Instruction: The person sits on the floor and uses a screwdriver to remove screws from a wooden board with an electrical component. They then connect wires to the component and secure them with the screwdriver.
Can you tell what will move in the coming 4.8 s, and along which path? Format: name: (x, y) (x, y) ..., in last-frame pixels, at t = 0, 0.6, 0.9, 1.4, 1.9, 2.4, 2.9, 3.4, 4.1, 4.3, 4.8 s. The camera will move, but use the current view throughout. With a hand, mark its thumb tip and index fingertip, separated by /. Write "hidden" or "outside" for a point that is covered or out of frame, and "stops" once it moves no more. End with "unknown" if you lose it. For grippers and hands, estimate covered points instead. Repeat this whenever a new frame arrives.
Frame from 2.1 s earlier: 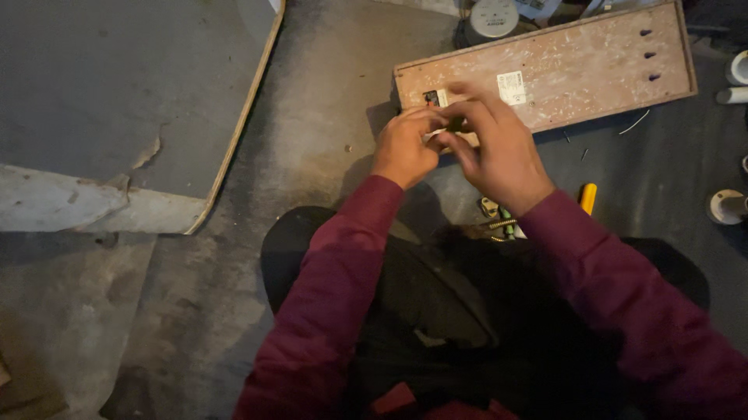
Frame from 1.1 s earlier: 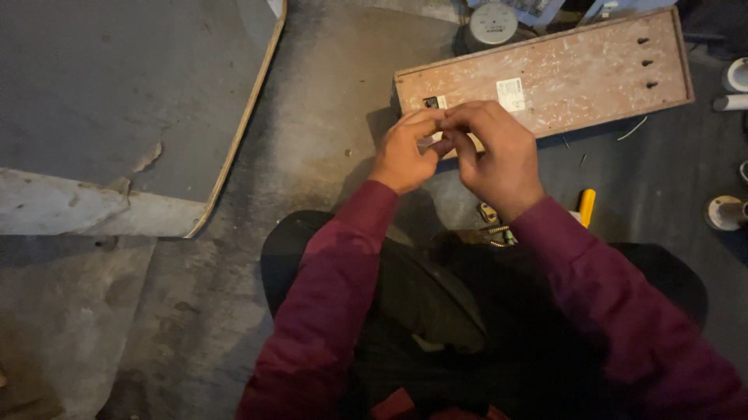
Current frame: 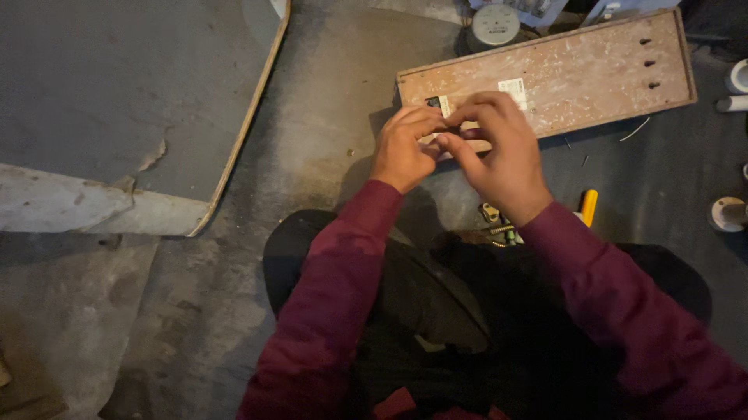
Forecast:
green-handled screwdriver: (453, 128) (450, 126) (455, 127) (453, 125) (464, 123) (461, 123) (462, 122) (469, 119) (454, 125) (461, 125) (462, 121)
right hand: (451, 135)/(457, 120) (446, 142)/(451, 117) (457, 129)/(454, 112) (455, 134)/(447, 111) (453, 129)/(460, 92) (457, 130)/(457, 107) (455, 130)/(454, 95) (463, 127)/(465, 93) (459, 135)/(450, 103) (453, 134)/(459, 95) (462, 130)/(462, 96)

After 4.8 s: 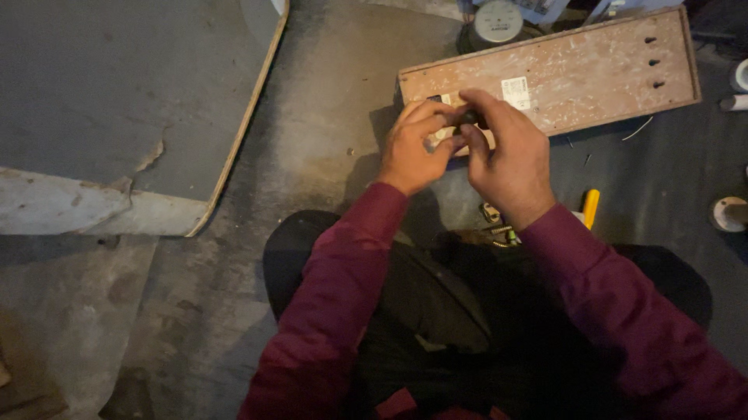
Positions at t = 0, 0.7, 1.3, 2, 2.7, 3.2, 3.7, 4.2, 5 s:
green-handled screwdriver: (465, 119) (465, 125) (462, 121) (423, 116) (429, 128) stops
left hand: (458, 139)/(458, 122) (458, 139)/(452, 128) (458, 138)/(457, 121) (427, 123)/(417, 118) (435, 135)/(424, 124) stops
right hand: (466, 128)/(465, 93) (457, 130)/(458, 98) (463, 129)/(473, 81) (439, 153)/(450, 154) (439, 154)/(447, 153) (442, 160)/(437, 143) (446, 158)/(439, 152) (452, 160)/(446, 150) (453, 157)/(446, 152)

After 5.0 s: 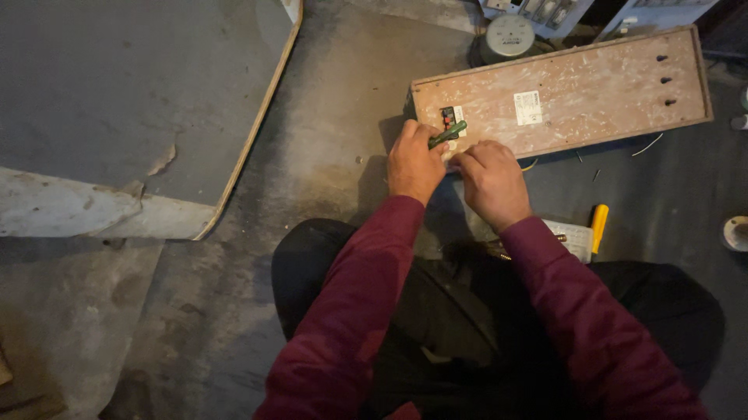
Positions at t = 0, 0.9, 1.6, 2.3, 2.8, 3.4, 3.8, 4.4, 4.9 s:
green-handled screwdriver: (441, 138) (484, 151) (542, 175) (507, 190) (512, 183) (537, 172) (514, 135) (494, 125) (486, 114)
small metal screw: hidden (511, 167) (550, 174) (589, 182) stops
left hand: (446, 144)/(437, 136) (483, 160)/(479, 147) (529, 185)/(541, 168) (457, 134)/(463, 109) (434, 122)/(418, 73) (451, 159)/(443, 133) (450, 154)/(438, 123) (452, 154)/(440, 125) (455, 166)/(439, 132)
right hand: (463, 167)/(457, 161) (518, 172)/(519, 166) (591, 174)/(603, 162) (512, 184)/(503, 192) (518, 179)/(509, 180) (527, 163)/(533, 159) (501, 130)/(510, 125) (477, 118)/(491, 115) (470, 112)/(482, 107)

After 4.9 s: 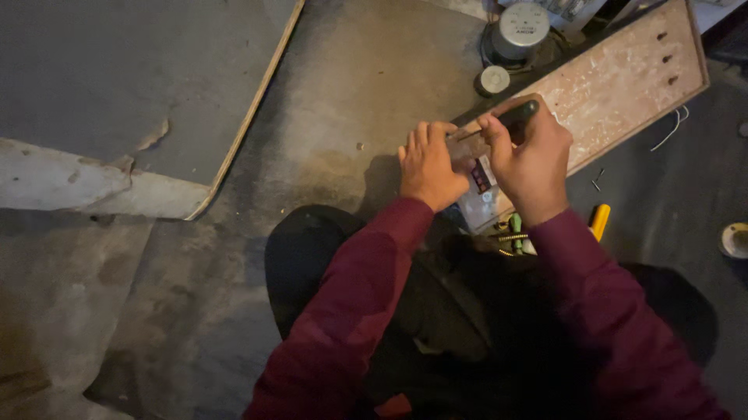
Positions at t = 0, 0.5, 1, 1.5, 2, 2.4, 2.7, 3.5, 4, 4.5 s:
wooden speaker box: (573, 111) (555, 97) (555, 97) (555, 97) (555, 97) (555, 97) (555, 97) (555, 97) (555, 97) (574, 113)
green-handled screwdriver: (503, 120) (467, 73) (463, 80) (441, 62) (445, 64) (444, 63) (444, 69) (451, 70) (461, 77) (608, 141)
left hand: (463, 169)/(449, 132) (468, 86)/(469, 47) (463, 59)/(472, 44) (444, 62)/(448, 44) (451, 63)/(455, 40) (458, 66)/(457, 49) (458, 75)/(454, 56) (453, 72)/(454, 42) (463, 78)/(462, 59) (511, 169)/(515, 131)
right hand: (486, 117)/(498, 113) (445, 81)/(463, 65) (447, 75)/(459, 63) (438, 74)/(445, 75) (447, 87)/(449, 80) (446, 85)/(450, 68) (450, 83)/(449, 66) (445, 79)/(455, 78) (456, 92)/(454, 74) (618, 128)/(624, 127)

